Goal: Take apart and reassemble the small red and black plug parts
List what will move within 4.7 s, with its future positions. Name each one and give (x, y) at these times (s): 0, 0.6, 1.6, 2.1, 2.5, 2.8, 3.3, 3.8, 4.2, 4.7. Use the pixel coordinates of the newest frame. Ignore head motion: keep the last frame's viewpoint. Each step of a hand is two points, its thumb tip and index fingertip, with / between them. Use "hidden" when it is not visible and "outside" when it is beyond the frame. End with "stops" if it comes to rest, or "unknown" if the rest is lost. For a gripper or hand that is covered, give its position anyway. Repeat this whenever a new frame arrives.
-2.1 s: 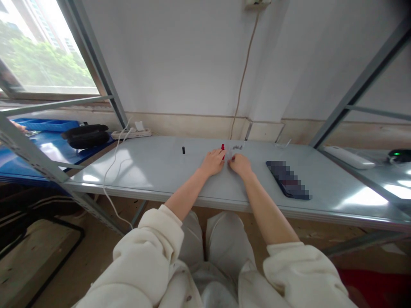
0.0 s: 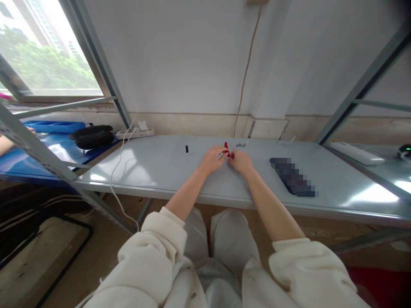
small red plug: (227, 154) (226, 154) (192, 150) stops
left hand: (227, 154)/(229, 151) (224, 153)/(224, 153) (192, 147)/(192, 146) (191, 147)/(191, 146) (192, 148)/(191, 146) (206, 149)/(207, 144) (226, 158)/(228, 145) (223, 156)/(225, 151) (221, 157)/(221, 154) (220, 152)/(220, 151)

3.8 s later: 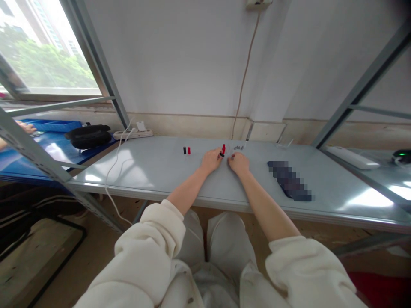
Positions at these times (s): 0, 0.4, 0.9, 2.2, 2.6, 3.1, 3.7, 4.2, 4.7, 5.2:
small black plug: (222, 155) (220, 156) (222, 153) (224, 155) (223, 156) (195, 147) (193, 150) stops
left hand: (222, 158)/(223, 153) (220, 159)/(220, 156) (218, 154)/(219, 153) (222, 154)/(222, 151) (221, 153)/(222, 152) (196, 144)/(196, 143) (193, 146)/(193, 147) (194, 148)/(193, 148) (206, 144)/(207, 139) (223, 157)/(227, 148)
right hand: (230, 158)/(232, 157) (230, 158)/(231, 158) (231, 158)/(231, 158) (224, 158)/(224, 158) (223, 159)/(223, 159) (222, 159)/(220, 159) (223, 159)/(220, 160) (222, 159)/(220, 161) (230, 159)/(229, 158) (228, 161)/(228, 157)

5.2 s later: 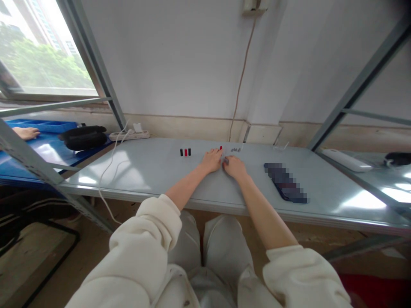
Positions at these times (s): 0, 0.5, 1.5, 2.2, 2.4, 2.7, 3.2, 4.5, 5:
small red plug: (220, 153) (219, 154) (212, 154) (214, 154) (216, 156) (215, 153) (199, 149) (194, 152) (193, 152)
left hand: (220, 159)/(224, 150) (217, 154)/(218, 154) (208, 155)/(208, 154) (211, 155)/(210, 155) (213, 157)/(212, 156) (212, 153)/(211, 153) (199, 146)/(201, 147) (192, 149)/(195, 149) (197, 144)/(200, 142)
right hand: (225, 163)/(225, 160) (219, 162)/(222, 157) (227, 153)/(226, 153) (222, 150)/(224, 154) (219, 152)/(221, 156) (221, 151)/(221, 156) (224, 155)/(222, 154) stops

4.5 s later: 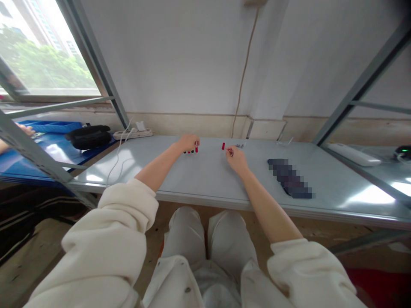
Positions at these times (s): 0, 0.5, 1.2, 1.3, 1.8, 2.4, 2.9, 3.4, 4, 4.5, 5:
small red plug: (223, 146) (223, 146) (223, 146) (223, 146) (223, 144) (216, 152) (213, 148) (217, 151) (210, 148) (203, 148) (203, 148)
left hand: (195, 146)/(198, 146) (200, 141)/(203, 139) (212, 154)/(216, 152) (213, 154)/(217, 152) (212, 154)/(217, 151) (215, 154)/(217, 150) (212, 148)/(212, 146) (214, 152)/(214, 150) (194, 139)/(195, 141) (194, 142)/(196, 143) (213, 155)/(214, 158)
right hand: (228, 152)/(225, 151) (227, 152)/(225, 151) (231, 154)/(233, 150) (229, 153)/(232, 150) (222, 147)/(223, 146) (218, 155)/(217, 156) (218, 153)/(217, 155) (218, 155)/(216, 151) (209, 152)/(210, 152) (202, 153)/(204, 152) (223, 151)/(223, 153)

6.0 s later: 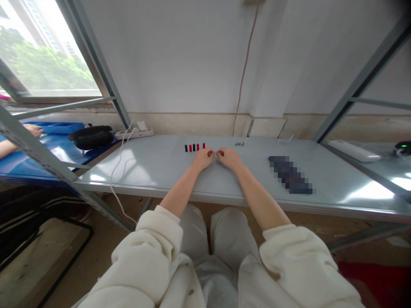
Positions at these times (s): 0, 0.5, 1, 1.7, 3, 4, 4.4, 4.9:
small red plug: (204, 146) (204, 146) (204, 146) (204, 146) (218, 146) (213, 150) (212, 151) (226, 142)
left hand: (213, 153)/(214, 156) (214, 153)/(214, 156) (213, 154)/(214, 156) (213, 155)/(214, 153) (216, 147)/(215, 145) (214, 144)/(212, 148) (215, 143)/(212, 150) (214, 152)/(214, 156)
right hand: (218, 153)/(217, 155) (217, 152)/(216, 155) (217, 153)/(216, 155) (220, 150)/(220, 153) (222, 140)/(223, 152) (213, 149)/(214, 151) (211, 155)/(212, 156) (225, 146)/(226, 146)

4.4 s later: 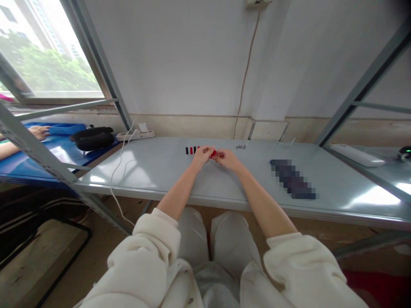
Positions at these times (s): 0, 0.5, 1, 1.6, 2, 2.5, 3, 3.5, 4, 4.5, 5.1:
small red plug: (199, 149) (199, 149) (199, 149) (199, 149) (199, 149) (207, 149) (215, 149) (217, 147) (215, 147) (216, 150) (216, 154)
small red plug: (214, 154) (227, 145) stops
left hand: (216, 146)/(214, 152) (215, 155)/(215, 158) (218, 158)/(218, 161) (219, 159)/(218, 162) (209, 156)/(205, 144) (204, 156)/(197, 142) (213, 149)/(214, 148) (213, 146)/(214, 148) (212, 145)/(212, 147) (212, 146)/(212, 147) (212, 148)/(213, 152)
right hand: (212, 157)/(213, 159) (227, 148)/(227, 149) (227, 149)/(228, 149) (227, 150)/(229, 151) (228, 152)/(234, 151) (222, 152)/(223, 155) (221, 146)/(221, 156) (220, 146)/(222, 154) (218, 150)/(216, 150) (217, 150)/(216, 150) (215, 157)/(217, 159)

